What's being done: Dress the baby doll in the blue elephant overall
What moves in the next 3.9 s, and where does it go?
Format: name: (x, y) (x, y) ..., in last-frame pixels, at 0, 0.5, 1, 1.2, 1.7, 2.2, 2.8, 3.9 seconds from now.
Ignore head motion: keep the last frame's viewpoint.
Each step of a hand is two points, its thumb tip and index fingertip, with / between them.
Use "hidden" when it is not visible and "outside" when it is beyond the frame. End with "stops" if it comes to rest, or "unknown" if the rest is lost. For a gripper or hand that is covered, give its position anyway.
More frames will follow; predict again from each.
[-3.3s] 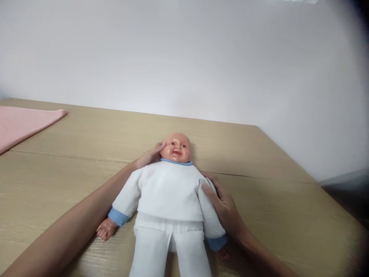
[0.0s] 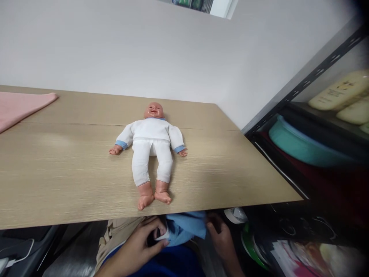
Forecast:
blue elephant overall: (183, 229) (173, 232) (173, 244) (169, 244) (153, 208) (157, 195) (161, 185) (166, 186)
left hand: (168, 239)/(163, 238) (145, 230)/(143, 234) (170, 264)/(170, 231) (184, 221)/(182, 203) (162, 175)/(160, 154) (165, 153)/(167, 116) (156, 142)/(149, 124) (158, 165)/(156, 163)
right hand: (206, 216)/(204, 218) (197, 226)/(197, 217) (195, 232)/(189, 231) (186, 214)/(184, 207) (183, 175)/(192, 178) (154, 145)/(163, 139) (162, 167)/(172, 160) (169, 162)/(181, 157)

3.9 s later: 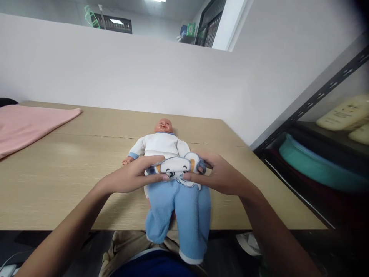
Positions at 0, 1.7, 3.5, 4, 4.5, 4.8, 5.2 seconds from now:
blue elephant overall: (178, 199) (162, 218) (158, 218) (157, 222) (161, 214) (161, 201) (159, 187)
right hand: (180, 175)/(191, 172) (180, 262)/(153, 223) unknown

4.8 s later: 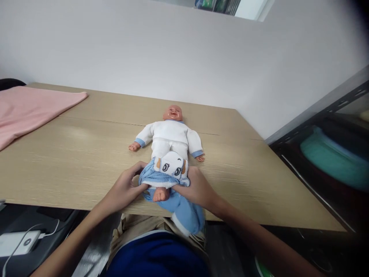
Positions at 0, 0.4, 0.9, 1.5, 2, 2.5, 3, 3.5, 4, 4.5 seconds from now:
blue elephant overall: (171, 191) (169, 177) (173, 183) (176, 180) (180, 178) (181, 172) (181, 172) (183, 173) (184, 182) (185, 183)
left hand: (149, 182)/(152, 175) (153, 170)/(149, 163) (148, 147)/(148, 154) (182, 163)/(181, 160) (179, 170)/(176, 173) (169, 175)/(180, 173) (181, 164)/(174, 171) (180, 171)/(181, 175) (194, 176)/(187, 177) (189, 184)/(189, 178)
right hand: (169, 184)/(167, 181) (165, 186)/(163, 168) (188, 180)/(184, 173) (189, 183)/(182, 178) (192, 179)/(182, 177) (201, 166)/(186, 165) (198, 181)/(184, 178) (200, 188)/(180, 178) (198, 175)/(193, 178) (198, 179)/(194, 170)

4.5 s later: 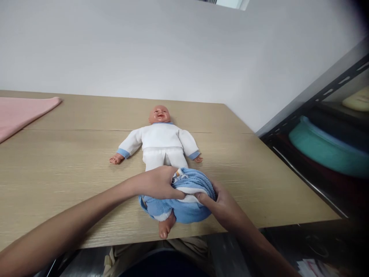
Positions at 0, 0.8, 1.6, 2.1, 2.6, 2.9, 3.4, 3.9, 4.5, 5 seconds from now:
blue elephant overall: (180, 197) (184, 204) (182, 208) (178, 204) (176, 199) (174, 193) (175, 195) (172, 185) (166, 172) (166, 169)
left hand: (184, 198)/(183, 189) (180, 200)/(185, 183) (178, 203)/(191, 177) (181, 192)/(196, 167) (179, 189)/(195, 166) (179, 191)/(186, 184) (190, 194)/(191, 174) (157, 172)/(156, 169) (157, 148)/(154, 149) (159, 143)/(154, 145)
right hand: (193, 190)/(188, 178) (196, 205)/(192, 194) (198, 207)/(195, 193) (191, 207)/(193, 185) (190, 195)/(200, 183) (196, 187)/(197, 182) (199, 187)/(191, 180) (184, 162)/(186, 165) (176, 150)/(179, 153) (172, 142)/(174, 146)

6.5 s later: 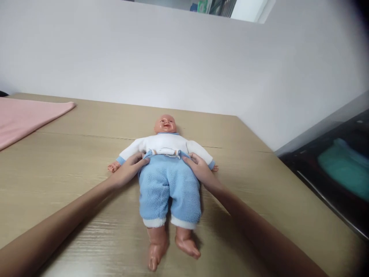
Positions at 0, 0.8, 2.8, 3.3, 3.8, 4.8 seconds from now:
left hand: (153, 158)/(150, 163) (148, 153)/(148, 156) unknown
right hand: (181, 155)/(186, 160) (184, 155)/(183, 159) (192, 152)/(181, 159) (190, 154)/(185, 157) (189, 153)/(189, 156) (189, 152)/(188, 144)

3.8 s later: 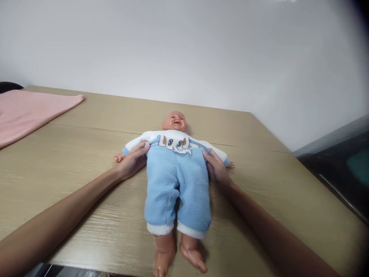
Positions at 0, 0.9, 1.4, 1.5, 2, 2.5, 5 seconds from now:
baby doll in white clothes: (176, 153) (174, 152) (174, 152) (174, 154) (171, 145) (170, 149) (174, 150)
blue elephant overall: (177, 178) (175, 178) (175, 176) (175, 174) (173, 167) (171, 168) (174, 171)
left hand: (151, 144)/(151, 149) (153, 140)/(151, 142) (149, 143)/(150, 144) (150, 144)/(151, 144) (147, 150)/(149, 148) (139, 142)/(142, 142) unknown
right hand: (202, 150)/(201, 154) (202, 150)/(201, 141) (148, 142)/(139, 139) (143, 143)/(134, 142) (150, 132)/(141, 128) (155, 135)/(143, 134) (171, 134)/(174, 134)

